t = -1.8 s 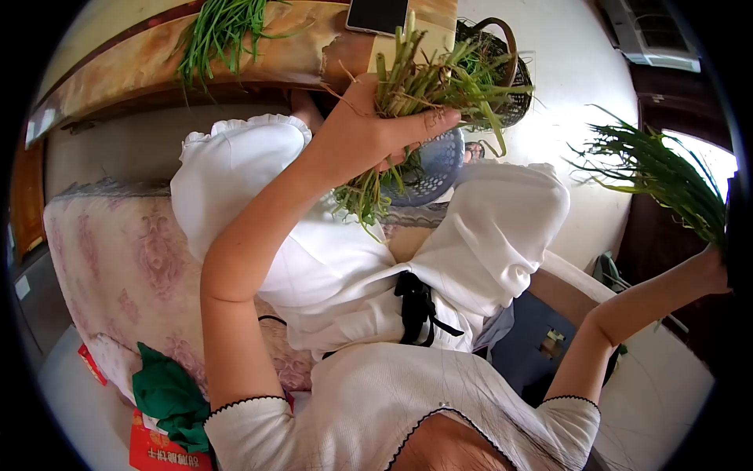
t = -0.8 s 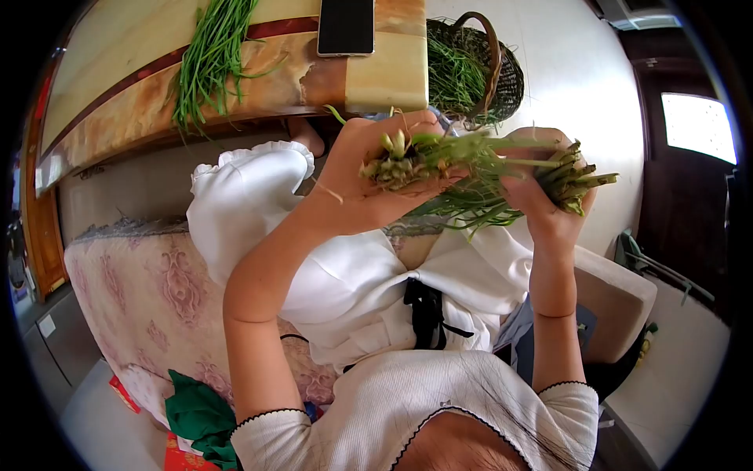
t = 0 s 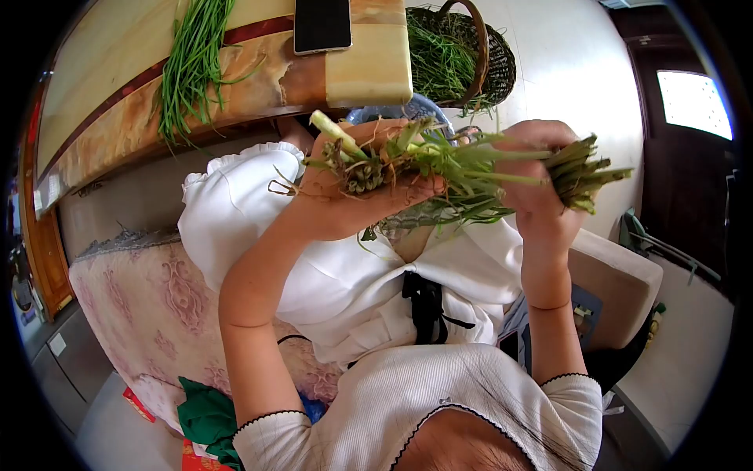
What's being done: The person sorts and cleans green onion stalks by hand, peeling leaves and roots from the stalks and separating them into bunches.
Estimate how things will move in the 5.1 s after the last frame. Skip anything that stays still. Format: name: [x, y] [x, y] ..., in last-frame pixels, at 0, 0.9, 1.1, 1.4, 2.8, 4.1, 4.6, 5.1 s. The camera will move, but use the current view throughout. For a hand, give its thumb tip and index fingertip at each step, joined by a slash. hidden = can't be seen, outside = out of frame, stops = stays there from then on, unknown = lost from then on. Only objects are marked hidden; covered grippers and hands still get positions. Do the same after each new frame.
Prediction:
bunch of untrimmed green onions with withered leaves: [382, 165] [370, 139] [369, 139] [372, 143] [268, 129] [213, 112] [200, 109] [364, 132]
bunch of cleaned green onions: [524, 183] [513, 173] [509, 168] [500, 168] [483, 161] [422, 170] [466, 150] [463, 165]
left hand: [430, 184]/[417, 157] [404, 143]/[404, 119] [403, 151]/[411, 135] [416, 147]/[417, 131] [202, 56]/[228, 72] [87, 77]/[120, 84] [54, 94]/[71, 135] [379, 78]/[388, 104]
right hand: [508, 156]/[502, 133] [520, 142]/[507, 130] [486, 148]/[492, 116] [465, 145]/[473, 120] [458, 117]/[459, 112] [386, 154]/[382, 132] [443, 120]/[441, 123] [443, 141]/[447, 130]

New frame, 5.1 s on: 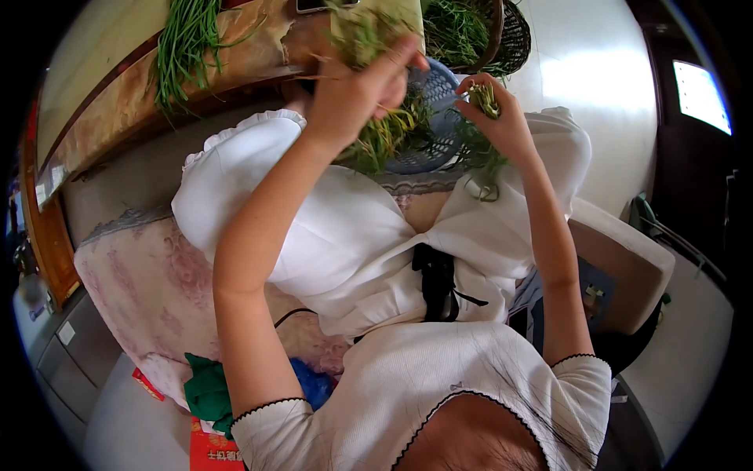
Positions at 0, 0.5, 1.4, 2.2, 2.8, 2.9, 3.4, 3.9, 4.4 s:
bunch of untrimmed green onions with withered leaves: [374, 82] [415, 96] [420, 115] [423, 126] [401, 101] [380, 86] [273, 67] [228, 77] [250, 67]
bunch of cleaned green onions: [482, 127] [503, 123] [555, 140] [553, 146] [550, 141] [557, 137] [611, 171] [619, 179] [508, 125]
left hand: [391, 23]/[402, 53] [460, 93]/[455, 97] [467, 129]/[464, 141] [472, 168]/[480, 148] [454, 97]/[466, 119] [421, 48]/[441, 83] outside/[285, 7] [142, 23]/[168, 24] [212, 3]/[255, 19]
right hand: [460, 101]/[465, 90] [491, 91]/[495, 66] [535, 114]/[538, 78] [504, 136]/[505, 102] [545, 107]/[543, 99] [601, 114]/[591, 107] [690, 170]/[672, 150] [641, 158]/[643, 164] [481, 94]/[482, 81]

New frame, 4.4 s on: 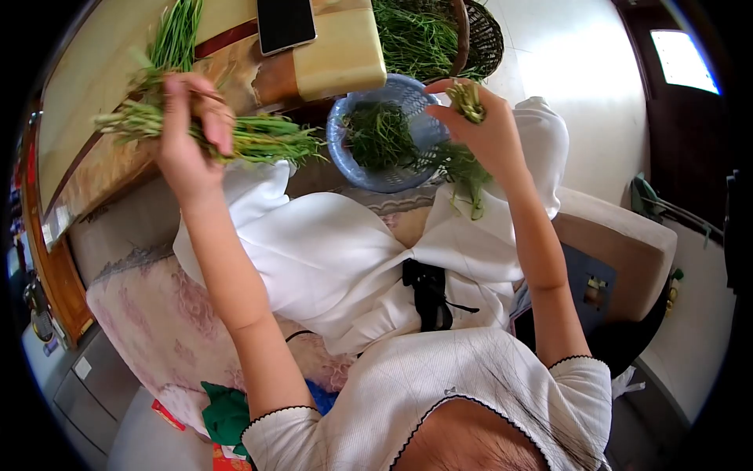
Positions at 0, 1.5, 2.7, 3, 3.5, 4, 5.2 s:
bunch of untrimmed green onions with withered leaves: [212, 130] [301, 115] [373, 167] [375, 156] [377, 141] [367, 136] [370, 115]
bunch of cleaned green onions: [466, 135] [672, 132] [485, 149] [484, 135] [549, 113] [607, 82] [480, 140]
left hand: [170, 80]/[209, 87] [330, 73]/[339, 102] [403, 177]/[398, 134] [392, 156]/[391, 126] [406, 143]/[405, 133] [400, 136]/[393, 131] [445, 117]/[438, 108]

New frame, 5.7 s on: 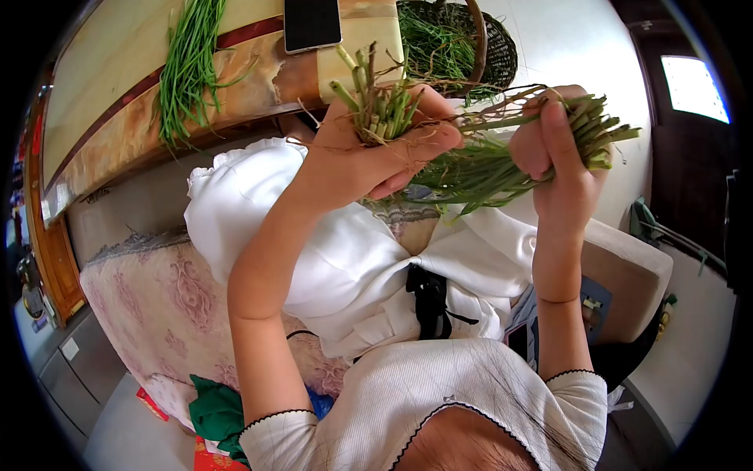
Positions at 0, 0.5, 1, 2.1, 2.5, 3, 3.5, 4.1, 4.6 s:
bunch of untrimmed green onions with withered leaves: [379, 120] [410, 132] [386, 124] [311, 105] [372, 121] [400, 126] [401, 123] [412, 136] [395, 134]
bunch of cleaned green onions: [529, 155] [506, 155] [561, 154] [517, 152] [522, 156] [523, 142] [478, 162] [508, 155] [498, 178]
left hand: [447, 138]/[447, 115] [467, 186]/[458, 130] [428, 152]/[420, 116] [356, 73]/[344, 75] [426, 121]/[424, 109] [450, 152]/[437, 136] [442, 140]/[428, 97] [457, 165]/[439, 121] [423, 137]/[424, 107]
right hand: [547, 103]/[535, 97] [474, 126]/[473, 121] [646, 116]/[616, 109] [495, 110]/[483, 102] [524, 94]/[499, 92] [507, 106]/[498, 93] [434, 150]/[436, 131] [482, 120]/[484, 121] [457, 143]/[468, 105]

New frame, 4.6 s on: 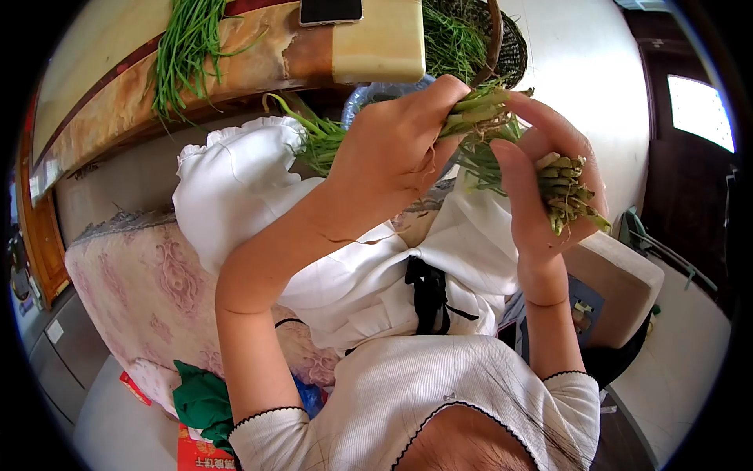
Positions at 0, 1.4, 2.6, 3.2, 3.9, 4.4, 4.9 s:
bunch of untrimmed green onions with withered leaves: [429, 120] [412, 107] [418, 124] [435, 157] [442, 212] [437, 220] [429, 162]
bunch of cleaned green onions: [541, 183] [655, 104] [565, 161] [584, 168] [568, 153] [563, 147] [615, 130]
left hand: [459, 128]/[466, 96] [435, 102]/[428, 84] [431, 125]/[434, 76] [439, 160]/[460, 119] [461, 259]/[449, 240] [465, 268]/[459, 238] [464, 211]/[470, 183]

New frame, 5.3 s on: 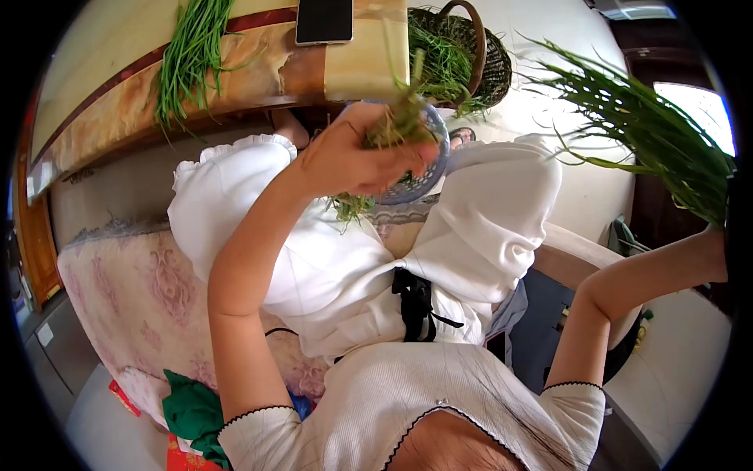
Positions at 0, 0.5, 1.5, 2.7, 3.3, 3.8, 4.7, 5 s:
bunch of untrimmed green onions with withered leaves: [388, 141] [354, 104] [411, 118] [396, 108] [388, 99] [333, 83] [380, 100] [361, 113]
bunch of cleaned green onions: [659, 135] [561, 152] [481, 163] [449, 173] [521, 188] [513, 175] [419, 190] [426, 189]
left hand: [427, 157]/[432, 155] [399, 83]/[394, 109] [441, 134]/[430, 104] [410, 123]/[411, 85] [419, 95]/[407, 83] [378, 56]/[364, 65] [443, 90]/[437, 104] [336, 28]/[376, 63]

